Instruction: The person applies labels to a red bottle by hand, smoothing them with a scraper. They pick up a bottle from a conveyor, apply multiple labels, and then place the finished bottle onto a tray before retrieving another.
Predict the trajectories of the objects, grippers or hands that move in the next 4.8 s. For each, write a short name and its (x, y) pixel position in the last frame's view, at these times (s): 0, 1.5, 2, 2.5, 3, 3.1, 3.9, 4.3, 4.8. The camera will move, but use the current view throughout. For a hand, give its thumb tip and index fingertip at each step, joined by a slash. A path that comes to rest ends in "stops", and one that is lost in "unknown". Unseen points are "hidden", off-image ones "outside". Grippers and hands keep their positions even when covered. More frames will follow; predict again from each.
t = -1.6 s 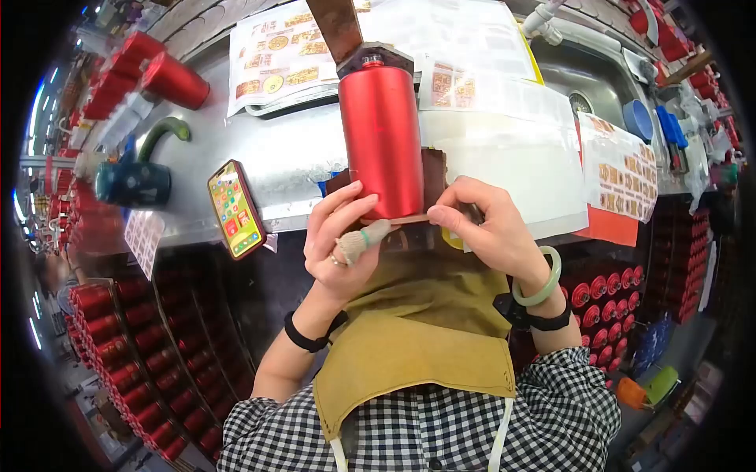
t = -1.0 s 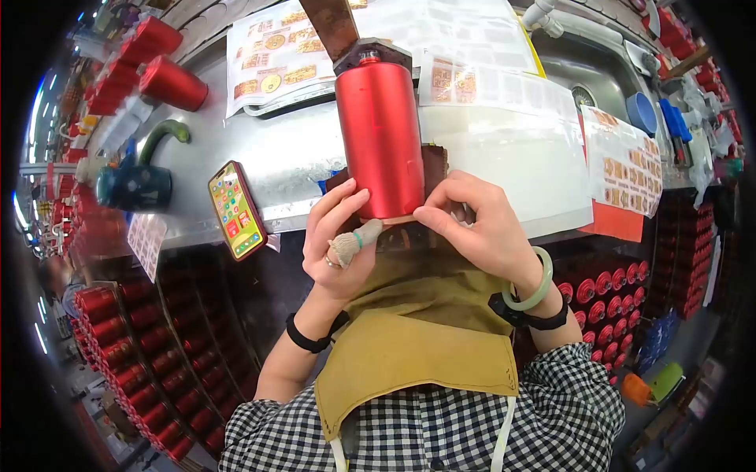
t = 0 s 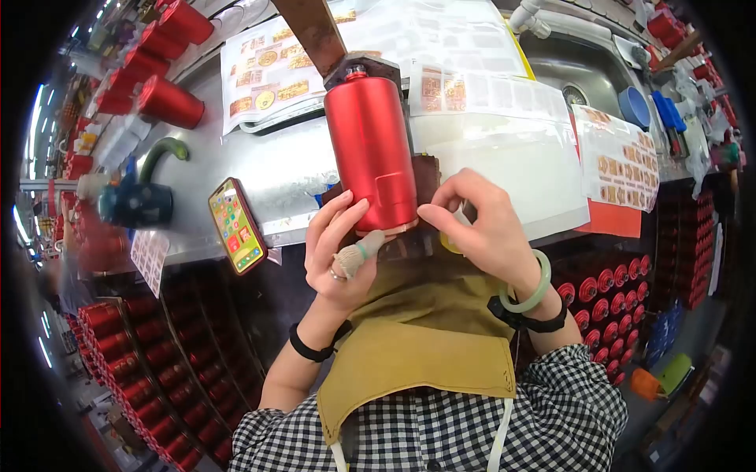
dark green scraper: (467, 212) (438, 233) (438, 232) (442, 230) (438, 230) (443, 229) (469, 227) (475, 216) (407, 244)
left hand: (378, 225)/(366, 214) (370, 230)/(377, 229) (373, 230)/(383, 232) (372, 230)/(385, 231) (368, 229)/(383, 231) (371, 229)/(386, 231) (389, 234)/(396, 221) (395, 228)/(402, 210) (379, 218)/(365, 182)
right hand: (429, 213)/(439, 207) (411, 227)/(421, 216) (408, 229)/(419, 215) (419, 224)/(425, 215) (411, 225)/(423, 214) (416, 224)/(426, 214) (468, 212)/(464, 202) (483, 219)/(482, 195) (435, 256)/(422, 245)

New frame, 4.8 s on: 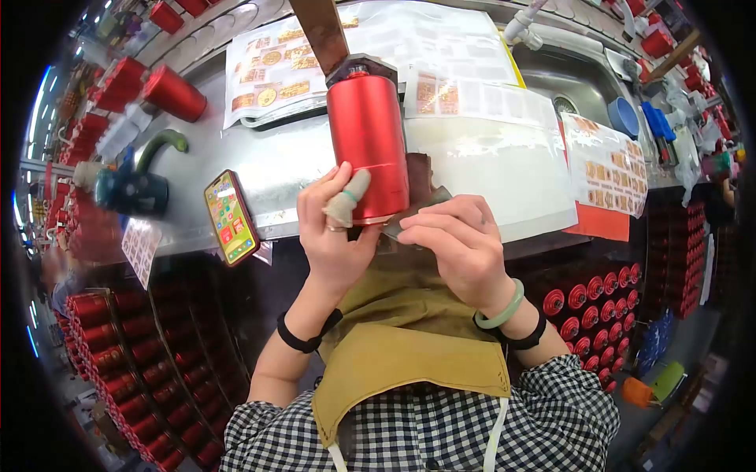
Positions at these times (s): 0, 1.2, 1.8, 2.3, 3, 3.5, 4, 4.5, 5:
dark green scraper: (399, 230) hidden (382, 236) (389, 232) (392, 235) (407, 229) (401, 238) (455, 216) (502, 200)
left hand: (372, 209)/(361, 170) (373, 212)/(355, 172) (372, 210)/(348, 165) (381, 211)/(363, 168) (380, 214)/(343, 168) (374, 219)/(335, 171) (386, 219)/(340, 164) (389, 219)/(325, 153) (485, 382)/(477, 244)
right hand: (426, 243)/(414, 231) (424, 246)/(409, 236) (415, 246)/(400, 232) (421, 245)/(407, 231) (428, 243)/(412, 232) (434, 230)/(417, 226) (428, 235)/(411, 237) (463, 219)/(456, 207) (512, 206)/(520, 188)

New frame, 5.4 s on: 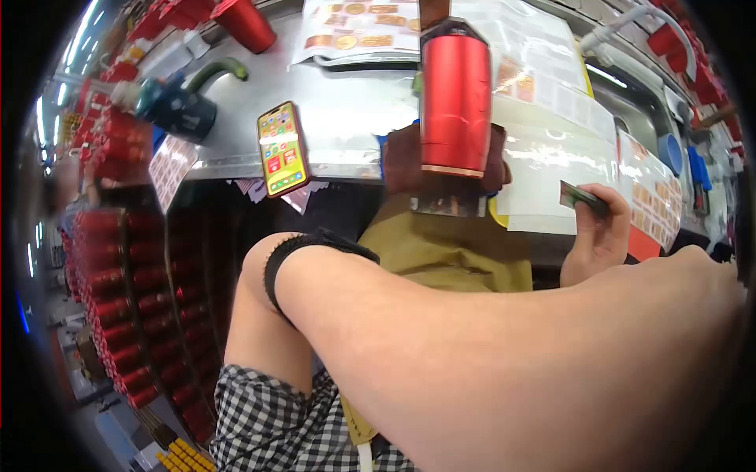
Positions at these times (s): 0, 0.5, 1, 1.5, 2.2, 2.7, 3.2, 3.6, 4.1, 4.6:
red bottle: (456, 104) (456, 104) (456, 104) (453, 105) (416, 122) (410, 117) (416, 120) (405, 106) (412, 116) (410, 115)
dark green scraper: (584, 199) (691, 232) (734, 251) hidden hidden hidden hidden (461, 64) (459, 51) (459, 48)
thin gold strip label: (451, 171) (451, 171) (451, 171) (448, 176) (407, 199) (402, 195) (405, 201) (399, 185) stops
gold Chinese character label: hidden hidden hidden hidden (636, 163) (621, 135) (571, 74) (412, 93) (415, 86) (413, 86)
left hand: (607, 363)/(632, 263) (603, 424)/(656, 341) (451, 200)/(416, 124) (467, 175)/(436, 86) (430, 200)/(388, 110) (421, 189)/(380, 102) (419, 195)/(379, 99) (420, 140)/(373, 61) (425, 110)/(393, 67) (422, 103)/(395, 69)
right hand: (580, 203)/(592, 187) (701, 236)/(727, 227) unknown

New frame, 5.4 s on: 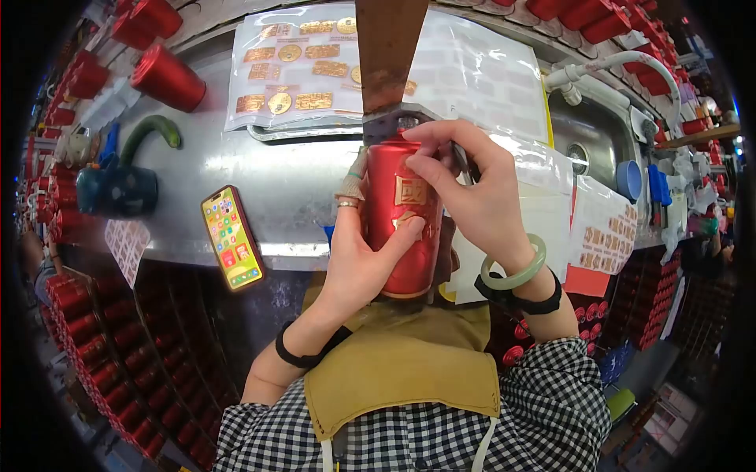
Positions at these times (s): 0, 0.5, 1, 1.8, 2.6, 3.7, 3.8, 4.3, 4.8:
dark green scraper: (464, 163) (474, 186) (469, 191) (471, 191) (475, 184) (467, 153) (468, 146) (419, 143) (476, 206)
left hand: (421, 222)/(382, 162) (392, 175)/(369, 130) (399, 180)/(373, 132) (398, 175)/(375, 131) (400, 174)/(371, 127) (424, 196)/(380, 133) (425, 196)/(377, 132) (422, 195)/(377, 135) (423, 227)/(380, 154)
right hand: (420, 163)/(413, 141) (434, 171)/(439, 138) (418, 190)/(436, 142) (423, 187)/(440, 140) (425, 185)/(442, 140) (415, 162)/(427, 135) (440, 145)/(453, 117) (449, 143)/(420, 121) (430, 218)/(443, 165)

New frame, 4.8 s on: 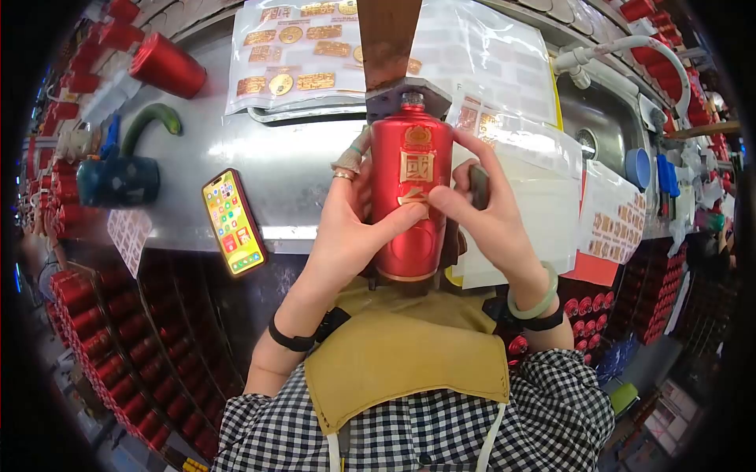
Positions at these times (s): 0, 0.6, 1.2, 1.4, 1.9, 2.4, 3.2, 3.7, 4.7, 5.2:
dark green scraper: (478, 185) (476, 192) (474, 195) (473, 189) (463, 174) (496, 161) (508, 174) (497, 152) (437, 211) (431, 204)
left hand: (422, 207)/(378, 133) (405, 195)/(375, 135) (411, 199)/(380, 136) (412, 199)/(379, 134) (414, 199)/(381, 132) (410, 191)/(377, 126) (399, 143)/(392, 114) (420, 124)/(397, 119) (349, 159)/(380, 136) (359, 163)/(379, 138)
right hand: (430, 197)/(444, 143) (428, 203)/(448, 133) (434, 199)/(448, 143) (444, 200)/(453, 143) (466, 174)/(475, 143) (500, 162)/(507, 135) (516, 174)/(522, 144) (509, 154)/(510, 119) (463, 206)/(452, 207) (445, 203)/(439, 190)

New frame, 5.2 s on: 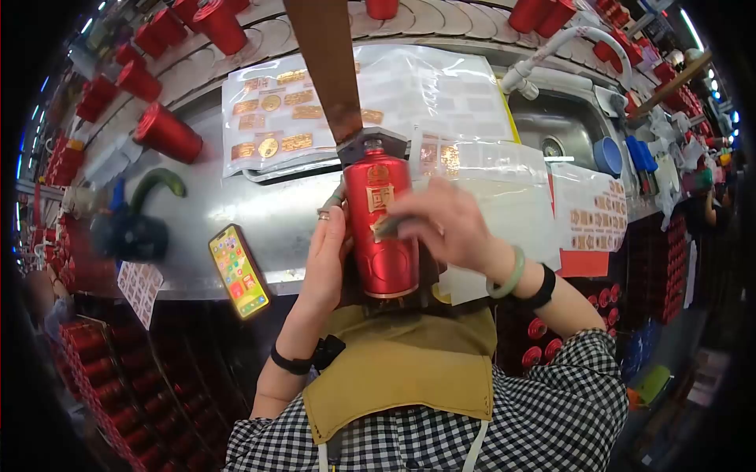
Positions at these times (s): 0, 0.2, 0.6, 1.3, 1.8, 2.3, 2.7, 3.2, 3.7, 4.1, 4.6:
dark green scraper: (392, 225) (386, 141) (366, 124) (418, 129) (443, 133) (450, 136) (459, 139) (481, 148) (455, 258) (448, 245) (449, 246)
round gold medallion label: hidden hidden hidden hidden hidden hidden (387, 118) (441, 196) (386, 276) (391, 259) (391, 259)
left hand: (332, 203)/(350, 183) (321, 200)/(350, 185) (291, 204)/(332, 189) (340, 204)/(350, 184) (403, 237)/(349, 179) (361, 228)/(331, 187) (342, 229)/(320, 191) (339, 161)/(381, 118) (358, 276)/(361, 253) (361, 257)/(350, 228) (353, 260)/(344, 231)
right hand: (406, 224)/(394, 213) (408, 165)/(395, 154) (386, 136)/(367, 119) (425, 296)/(407, 301) (424, 139)/(432, 128) (353, 115)/(367, 111) (386, 109)/(389, 114) (425, 165)/(433, 184) (418, 273)/(425, 275) (418, 253)/(426, 250) (419, 249)/(419, 254)

